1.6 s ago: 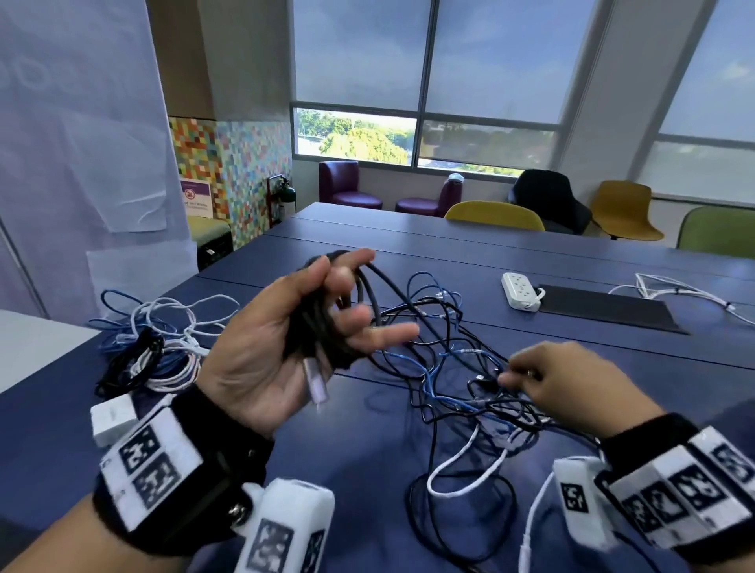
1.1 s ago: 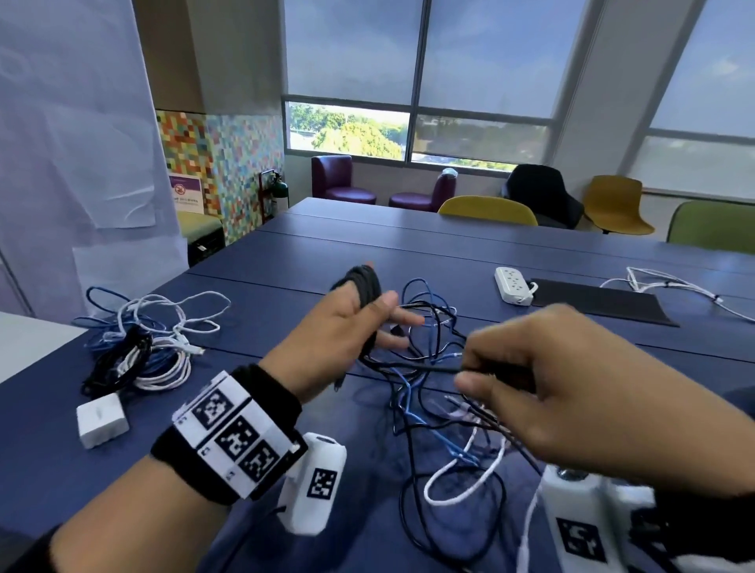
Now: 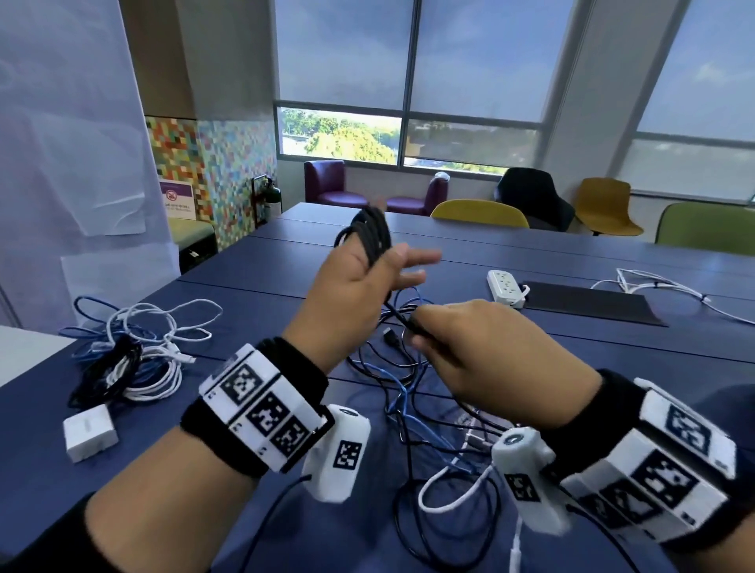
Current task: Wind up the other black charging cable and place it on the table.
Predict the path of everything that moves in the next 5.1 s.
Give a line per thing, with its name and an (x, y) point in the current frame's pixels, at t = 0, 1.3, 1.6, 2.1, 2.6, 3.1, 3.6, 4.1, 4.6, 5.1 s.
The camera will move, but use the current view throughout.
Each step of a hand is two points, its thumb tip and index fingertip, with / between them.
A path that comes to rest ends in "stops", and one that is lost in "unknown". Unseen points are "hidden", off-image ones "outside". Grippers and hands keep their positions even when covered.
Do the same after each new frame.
black cable with purple strap: (373, 248) (357, 269) (348, 278) (410, 323) (412, 368) (411, 380) (414, 374) (415, 391) (426, 387) (436, 389)
left hand: (404, 241)/(417, 223) (366, 238)/(393, 227) (360, 232)/(362, 233) (427, 310)/(434, 318) (427, 351)/(431, 361) (429, 325)/(443, 364) (396, 315)/(430, 353) (423, 370)/(394, 391) (427, 351)/(414, 335) (433, 358)/(415, 339)
right hand: (409, 336)/(428, 345) (433, 317)/(427, 324) (413, 357)/(389, 341) (422, 331)/(443, 313) (438, 342)/(454, 327) (419, 364)/(414, 367) (393, 394)/(386, 382) (422, 361)/(405, 317) (442, 335)/(421, 331) (452, 346)/(436, 373)

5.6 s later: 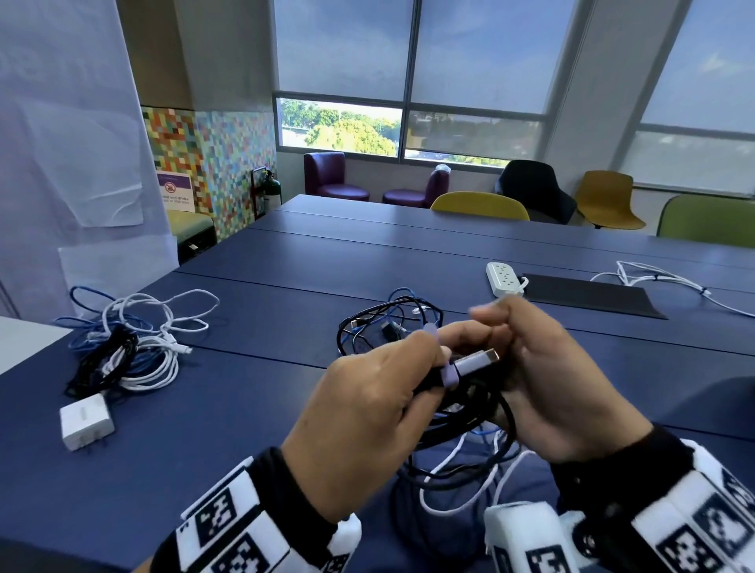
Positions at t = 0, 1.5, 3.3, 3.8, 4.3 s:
black cable with purple strap: (454, 402) (425, 388) (420, 371) stops
left hand: (442, 370)/(441, 368) (441, 351)/(425, 345) (444, 347)/(442, 330) unknown
right hand: (461, 331)/(429, 361) (442, 320)/(432, 329) unknown

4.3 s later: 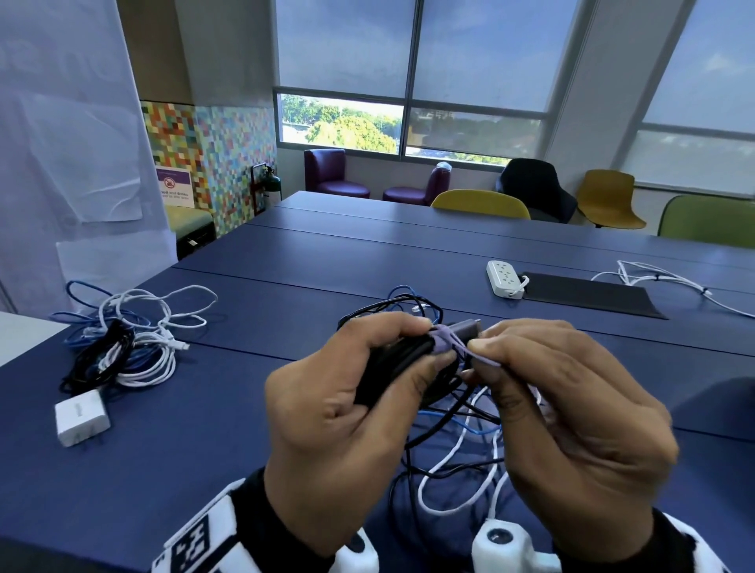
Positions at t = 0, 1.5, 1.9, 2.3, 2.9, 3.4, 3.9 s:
black cable with purple strap: (419, 366) (428, 378) (417, 383) (414, 380) (334, 320) (148, 316) (149, 325)
thin black charging cable: hidden hidden hidden hidden hidden (409, 434) (436, 385)
left hand: (443, 362)/(438, 338) (445, 361)/(439, 342) (444, 358)/(437, 341) (443, 343)/(406, 304) (307, 306)/(298, 289) (136, 319)/(119, 317) (115, 282)/(107, 309)
right hand: (478, 362)/(482, 346) (459, 327)/(452, 340) (460, 342)/(449, 342) (454, 333)/(440, 317) (364, 296)/(361, 301) (373, 424)/(416, 385) (417, 359)/(435, 380)

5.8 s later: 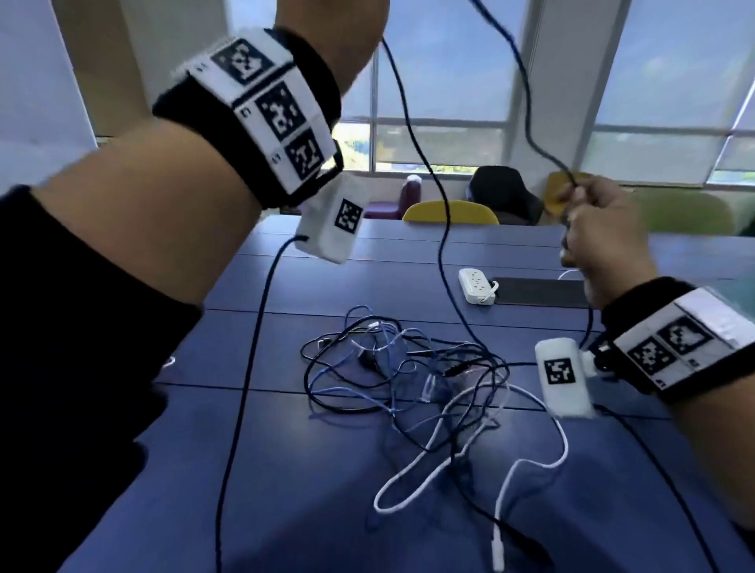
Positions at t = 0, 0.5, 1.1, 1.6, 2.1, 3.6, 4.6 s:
thin black charging cable: (442, 201) (466, 221) (441, 210) (482, 189) (460, 205) (419, 298) (374, 314)
right hand: (579, 194)/(556, 197) (506, 218)/(485, 232) (509, 190)/(519, 197) (677, 135)/(668, 159) (458, 172)/(447, 199) (444, 270)/(449, 293) (402, 360)/(408, 372)

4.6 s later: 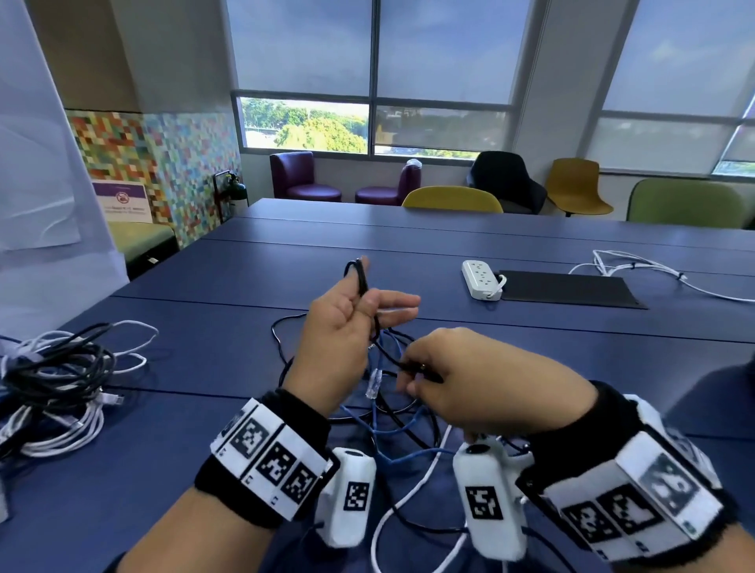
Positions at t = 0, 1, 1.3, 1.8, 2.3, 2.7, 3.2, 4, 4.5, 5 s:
thin black charging cable: (373, 319) (345, 306) (352, 306) (400, 325) (385, 293) (346, 306) (401, 325) (356, 304) (351, 302) (380, 300)
left hand: (371, 290)/(374, 255) (343, 258)/(366, 248) (354, 272)/(362, 250) (407, 309)/(443, 299) (360, 268)/(402, 259) (346, 266)/(356, 252) (405, 301)/(438, 302) (346, 265)/(379, 251) (347, 263)/(360, 245) (401, 303)/(415, 273)
right hand: (405, 374)/(412, 388) (407, 345)/(398, 365) (400, 350)/(398, 381) (434, 276)/(429, 286) (422, 321)/(392, 308) (385, 366)/(401, 388) (416, 296)/(431, 294) (398, 334)/(393, 341) (384, 354)/(382, 370) (435, 304)/(420, 297)

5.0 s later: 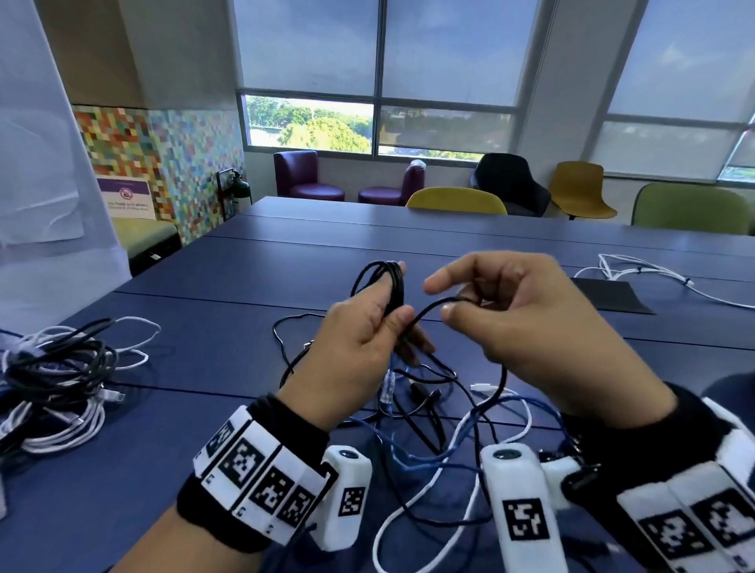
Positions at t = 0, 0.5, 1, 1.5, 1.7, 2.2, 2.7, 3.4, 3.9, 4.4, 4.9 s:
thin black charging cable: (387, 301) (421, 313) (344, 299) (400, 331) (415, 327) (440, 345) (409, 323) (410, 344) (412, 343) (408, 333) (368, 317)
left hand: (408, 305)/(423, 274) (400, 288)/(444, 289) (340, 260)/(357, 247) (414, 307)/(438, 304) (429, 320)/(454, 328) (432, 316)/(444, 349) (392, 288)/(400, 324) (394, 296)/(398, 341) (381, 282)/(407, 317) (390, 277)/(406, 302) (337, 269)/(354, 292)
right hand: (443, 306)/(428, 299) (448, 276)/(439, 271) (395, 386)/(388, 406) (465, 281)/(447, 292) (454, 284)/(441, 290) (441, 273)/(435, 267) (412, 296)/(397, 264) (435, 320)/(398, 283) (404, 331)/(390, 290) (413, 286)/(399, 283) (429, 295)/(407, 292)

